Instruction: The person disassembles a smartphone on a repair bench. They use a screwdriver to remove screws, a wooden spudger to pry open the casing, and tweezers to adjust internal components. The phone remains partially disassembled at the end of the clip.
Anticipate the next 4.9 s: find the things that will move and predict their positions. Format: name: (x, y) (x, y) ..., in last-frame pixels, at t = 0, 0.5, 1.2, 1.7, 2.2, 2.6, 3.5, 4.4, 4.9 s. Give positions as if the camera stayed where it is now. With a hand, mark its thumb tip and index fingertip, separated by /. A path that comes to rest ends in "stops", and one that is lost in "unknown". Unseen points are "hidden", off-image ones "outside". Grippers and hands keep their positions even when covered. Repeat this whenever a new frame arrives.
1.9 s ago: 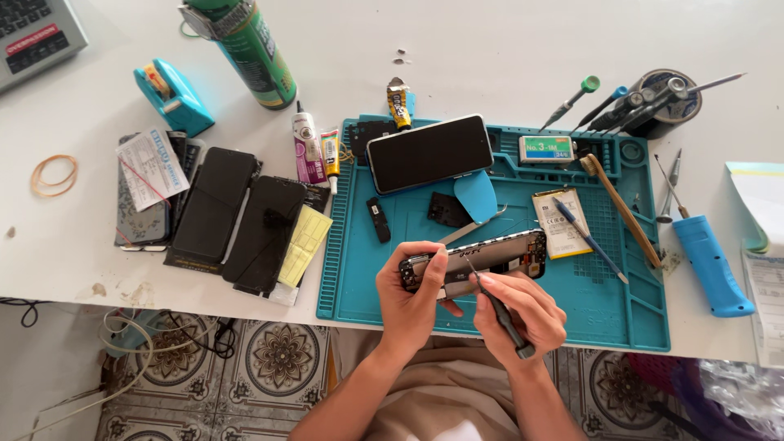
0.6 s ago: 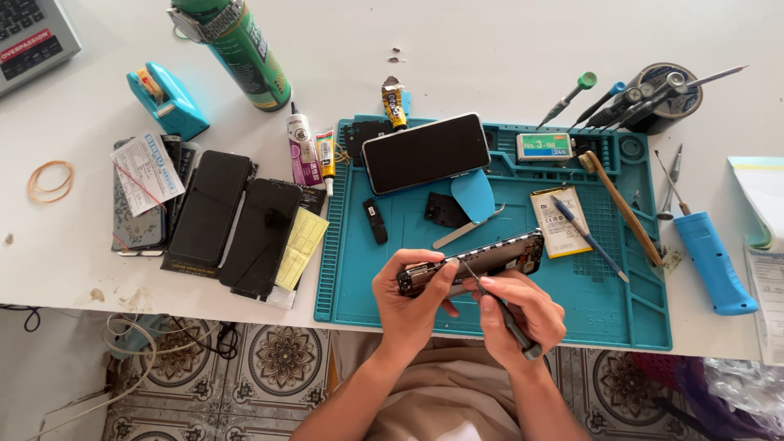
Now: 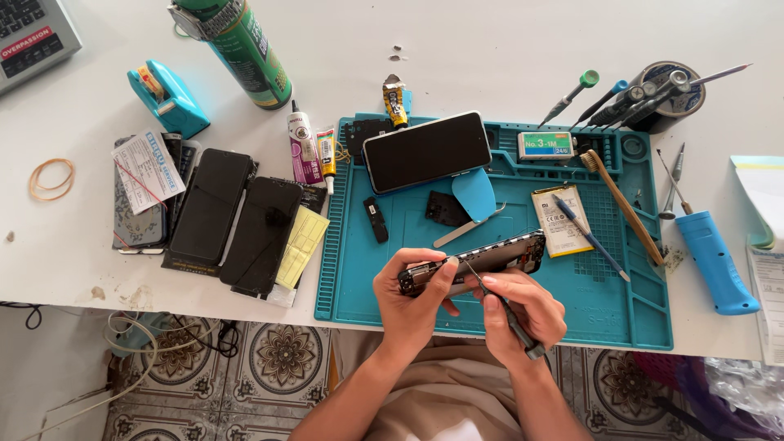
dark gray precision screwdriver: (508, 315) (502, 314) (499, 319) (501, 317) (504, 316) (514, 317) (523, 315) (527, 316) (536, 313)
right hand: (487, 288)/(489, 278) (476, 286)/(481, 265) (475, 287)/(481, 269) (476, 285)/(480, 267) (482, 286)/(485, 266) (493, 286)/(494, 265) (506, 288)/(502, 267) (510, 279)/(508, 260) (523, 277)/(519, 259)

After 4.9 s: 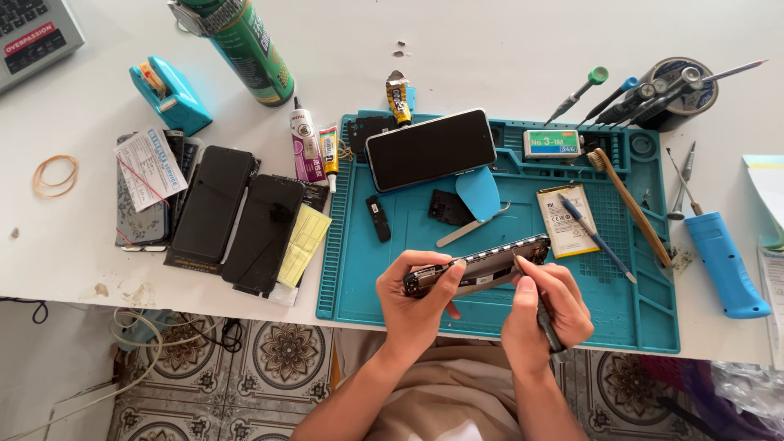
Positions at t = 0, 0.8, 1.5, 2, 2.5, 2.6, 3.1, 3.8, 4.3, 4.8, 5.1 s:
opened smartphone frame: (477, 267) (470, 268) (473, 270) (492, 276) (449, 271) (447, 269) (437, 268) (430, 264) (429, 243) (421, 233) (417, 233)
dark gray precision screwdriver: (540, 315) (542, 314) (605, 334) (591, 294) (542, 302) (539, 296) (522, 301) (508, 303) (515, 286) (522, 281) (519, 302)
left hand: (457, 267)/(450, 259) (448, 270)/(442, 265) (446, 266)/(441, 262) (419, 291)/(445, 231) (465, 271)/(445, 233) (467, 271)/(445, 233) (467, 270)/(438, 234) (459, 263)/(431, 233) (456, 276)/(420, 222) (462, 274)/(434, 234) (461, 277)/(424, 234)
right hand: (527, 278)/(523, 259) (529, 279)/(527, 261) (605, 283)/(604, 262) (571, 251)/(562, 240) (504, 288)/(495, 289) (499, 292)/(493, 290) (490, 310)/(478, 298) (489, 317)/(473, 297) (479, 300)/(476, 251) (478, 286)/(494, 248) (489, 281)/(499, 267)

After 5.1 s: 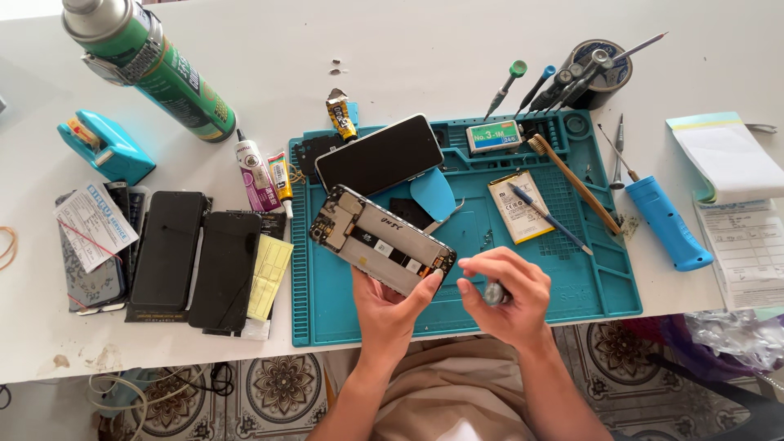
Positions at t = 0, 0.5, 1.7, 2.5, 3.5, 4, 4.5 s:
opened smartphone frame: (383, 243) (373, 241) (365, 251) (353, 253) (359, 252) stops
dark gray precision screwdriver: (492, 292) (517, 296) (534, 203) (504, 223) (504, 232) (548, 203) (550, 199)
curved metal tweezers: (436, 224) (436, 224) (436, 224) (434, 235) (446, 230) (446, 230) (432, 245)
left hand: (433, 277)/(391, 242) (432, 272)/(398, 249) (404, 270)/(372, 235) (393, 266)/(364, 243) (395, 270)/(367, 243) (389, 269)/(365, 243) (396, 264)/(370, 242)
right hand: (460, 277)/(466, 261) (581, 300)/(493, 273) (538, 211)/(539, 190) (435, 244)/(432, 236) (519, 255)/(529, 247) (556, 225)/(568, 215) (455, 252)/(440, 239)

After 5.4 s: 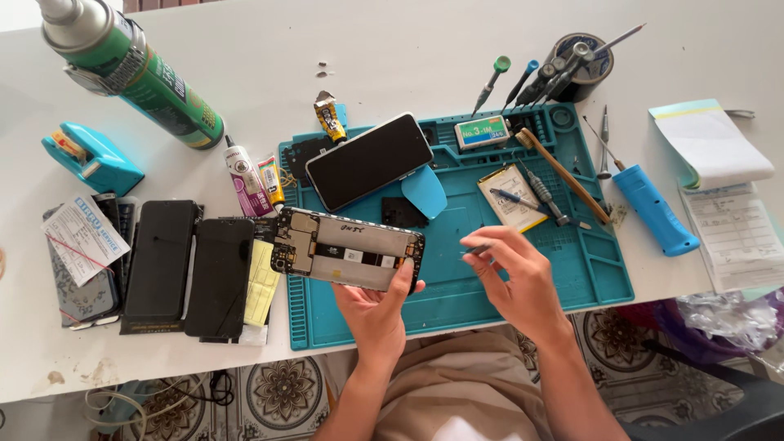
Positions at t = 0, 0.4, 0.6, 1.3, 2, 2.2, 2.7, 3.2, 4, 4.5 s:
curved metal tweezers: (480, 249) (493, 244) (484, 259) (483, 264) (486, 265) stops
left hand: (404, 267)/(366, 246) (412, 267)/(386, 249) (411, 269)/(385, 252) (415, 271)/(401, 258) (417, 273)/(402, 260) (417, 273)/(402, 260) (416, 274)/(397, 259) (417, 274)/(404, 262) stops
right hand: (472, 255)/(469, 245) (471, 246)/(481, 234) (466, 255)/(474, 245) stops

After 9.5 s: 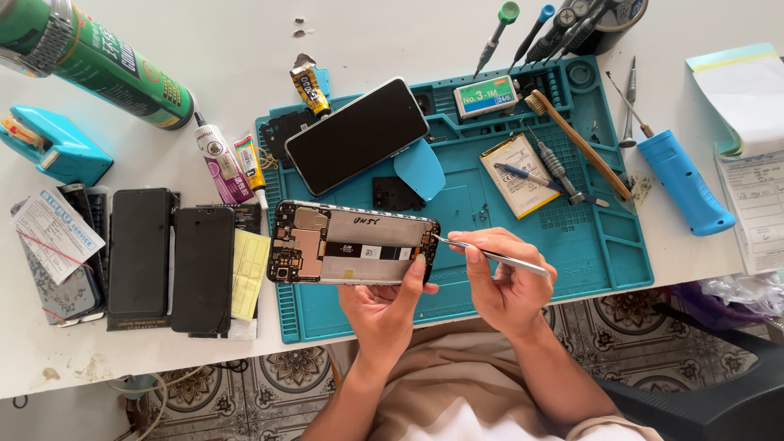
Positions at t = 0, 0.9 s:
curved metal tweezers: (492, 255) (505, 279)
right hand: (469, 245)/(480, 237) (481, 278)/(490, 262)

